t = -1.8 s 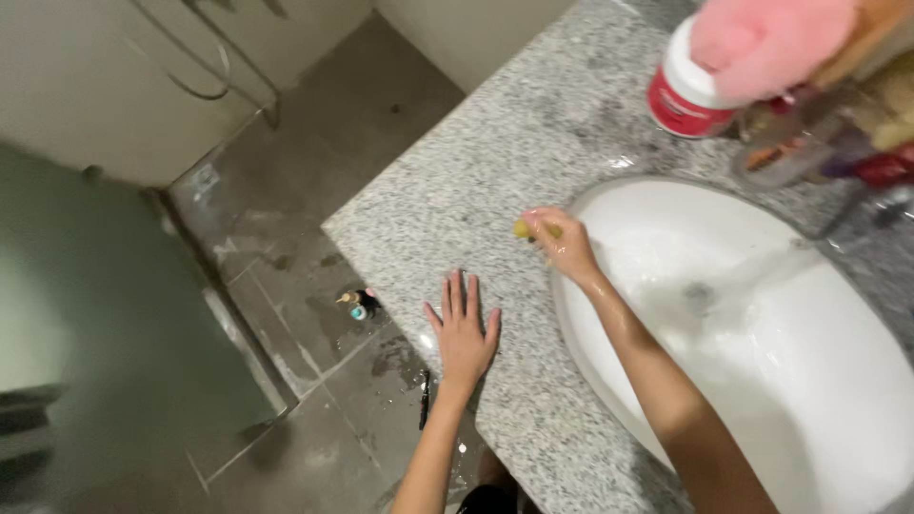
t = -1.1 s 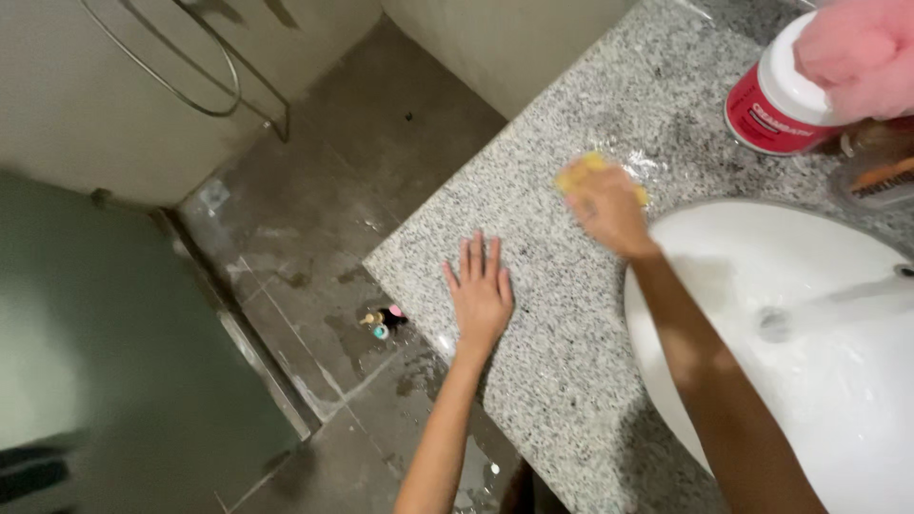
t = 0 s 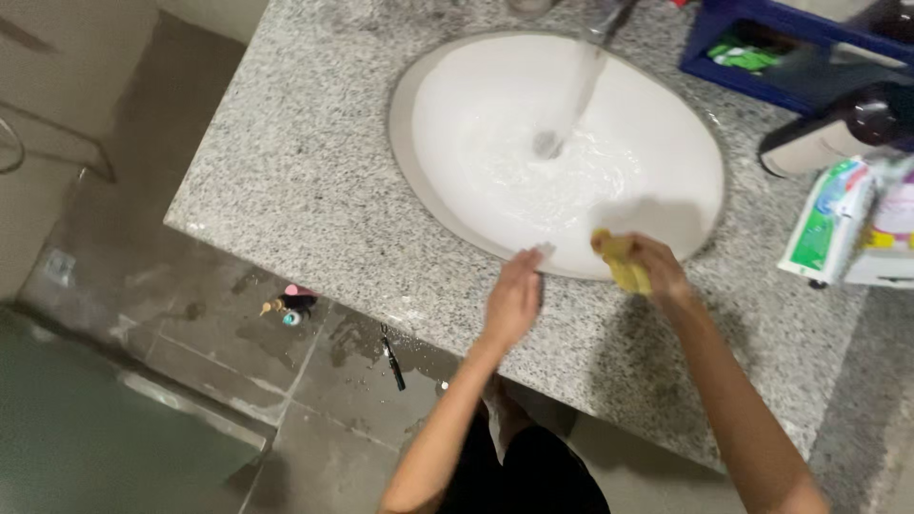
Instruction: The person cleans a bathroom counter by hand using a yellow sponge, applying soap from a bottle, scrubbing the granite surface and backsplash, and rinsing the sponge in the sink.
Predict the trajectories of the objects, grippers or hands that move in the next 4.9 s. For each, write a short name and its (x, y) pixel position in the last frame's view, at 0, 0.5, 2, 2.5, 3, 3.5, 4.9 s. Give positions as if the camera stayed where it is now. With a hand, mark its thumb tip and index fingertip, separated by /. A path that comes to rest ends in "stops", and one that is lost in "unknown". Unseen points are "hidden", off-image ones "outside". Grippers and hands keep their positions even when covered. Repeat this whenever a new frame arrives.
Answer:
yellow sponge: (621, 260) (546, 144) (863, 330) (865, 270) (825, 402) (776, 425) (413, 303)
left hand: (536, 274)/(542, 253) (512, 221)/(517, 208) (681, 274)/(699, 248) (748, 210)/(756, 166) (756, 363)/(782, 326) (604, 439)/(611, 428) (376, 311)/(383, 287)
right hand: (629, 250)/(603, 242) (575, 122)/(546, 113) (892, 322)/(846, 322) (852, 292)/(877, 264) (813, 424)/(831, 393) (747, 418)/(776, 400) (388, 322)/(386, 293)

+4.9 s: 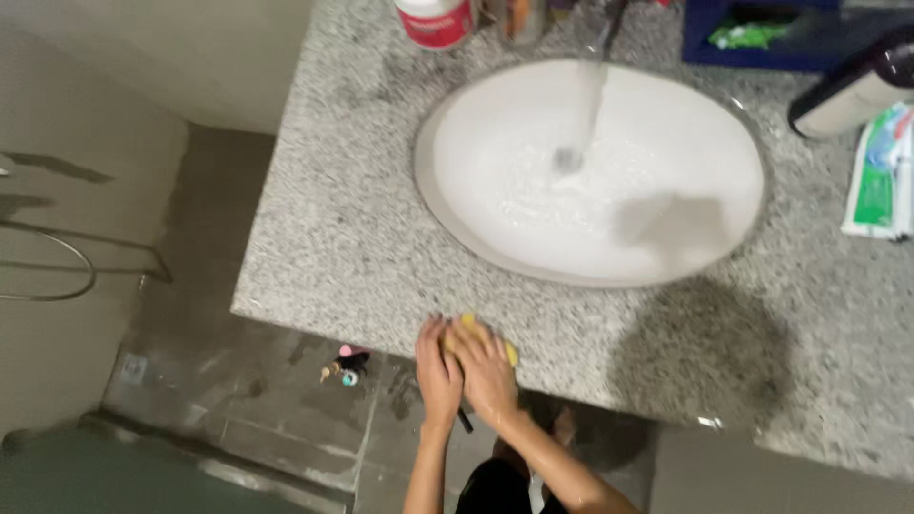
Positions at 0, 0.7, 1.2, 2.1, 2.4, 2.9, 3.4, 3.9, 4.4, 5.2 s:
yellow sponge: (478, 337) (584, 128) (595, 116) (710, 263) (765, 333) (520, 314) (361, 285) (274, 259) (576, 138) (543, 242)
left hand: (445, 350)/(447, 326) (546, 212)/(552, 197) (546, 202)/(556, 195) (733, 389)/(726, 343) (712, 365)/(693, 315) (480, 324)/(456, 300) (330, 299)/(311, 279) (267, 278)/(252, 264) (501, 205)/(502, 183) (517, 255)/(507, 248)
right hand: (457, 359)/(451, 331) (618, 110)/(587, 100) (614, 93)/(591, 90) (704, 321)/(698, 330) (759, 346)/(772, 331) (501, 344)/(506, 306) (352, 317)/(343, 282) (274, 268)/(265, 262) (602, 130)/(579, 117) (554, 233)/(551, 233)

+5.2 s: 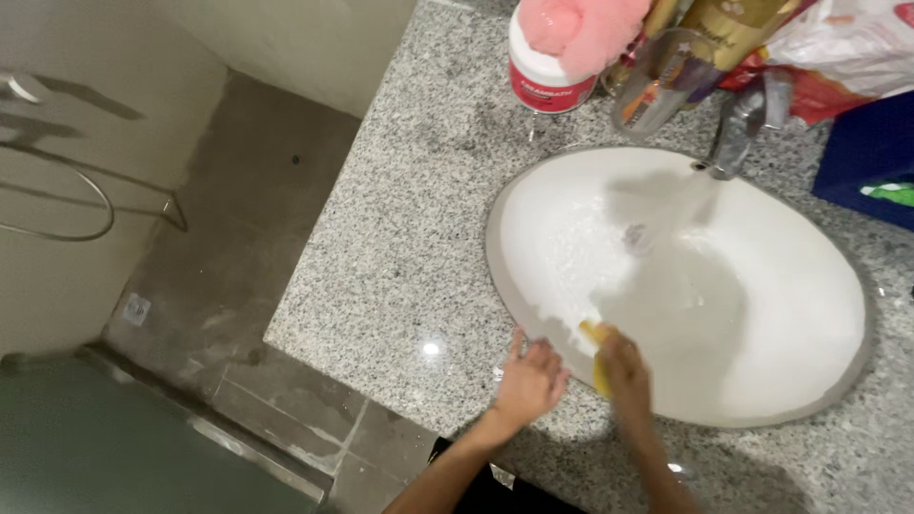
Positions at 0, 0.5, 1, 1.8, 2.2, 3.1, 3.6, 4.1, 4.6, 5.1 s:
yellow sponge: (598, 351) (471, 311) (332, 220) (361, 168) (514, 195) (517, 168) (575, 136) (536, 146) (479, 226) (591, 264)
red and white cream tub: (550, 71) (550, 71) (550, 71) (550, 71) (550, 71) (550, 71) (542, 77) (489, 85) (409, 172) (391, 177)
pink bath pouf: (583, 26) (583, 26) (583, 26) (583, 26) (583, 26) (583, 26) (585, 20) (546, 34) (544, 100) (544, 100)
left hand: (571, 368)/(557, 349) (417, 292)/(404, 261) (310, 224)/(311, 212) (344, 206)/(334, 183) (431, 221)/(430, 187) (431, 199)/(421, 165) (501, 66)/(499, 51) (465, 64)/(462, 50) (384, 184)/(362, 163) (503, 240)/(495, 206)
right hand: (615, 350)/(607, 339) (426, 321)/(453, 288) (327, 240)/(315, 221) (356, 189)/(356, 172) (486, 203)/(512, 178) (511, 179)/(515, 162) (582, 119)/(597, 105) (534, 157)/(538, 139) (481, 231)/(480, 208) (630, 261)/(613, 237)

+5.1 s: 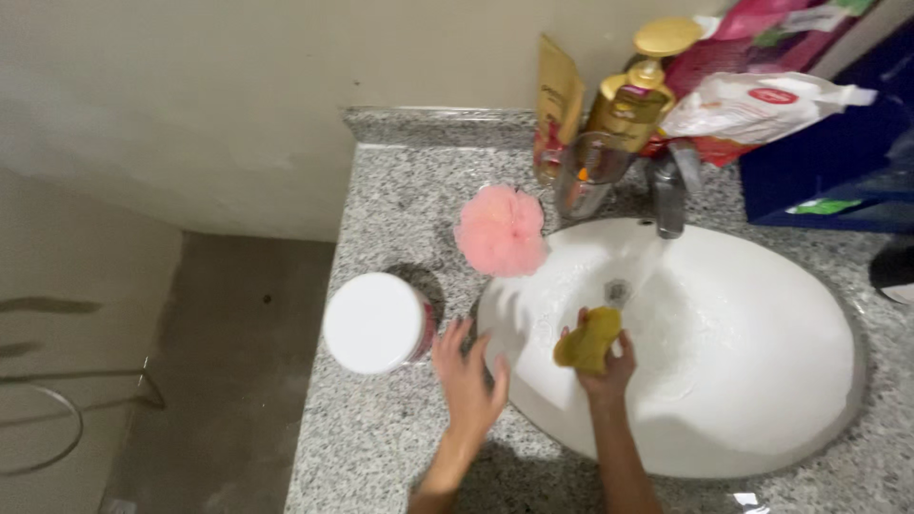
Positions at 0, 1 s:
yellow sponge: (588, 341) (512, 203)
pink bath pouf: (500, 231) (404, 259)
left hand: (499, 358)/(482, 331) (417, 313)/(409, 292)
right hand: (624, 331)/(600, 308) (508, 160)/(508, 193)

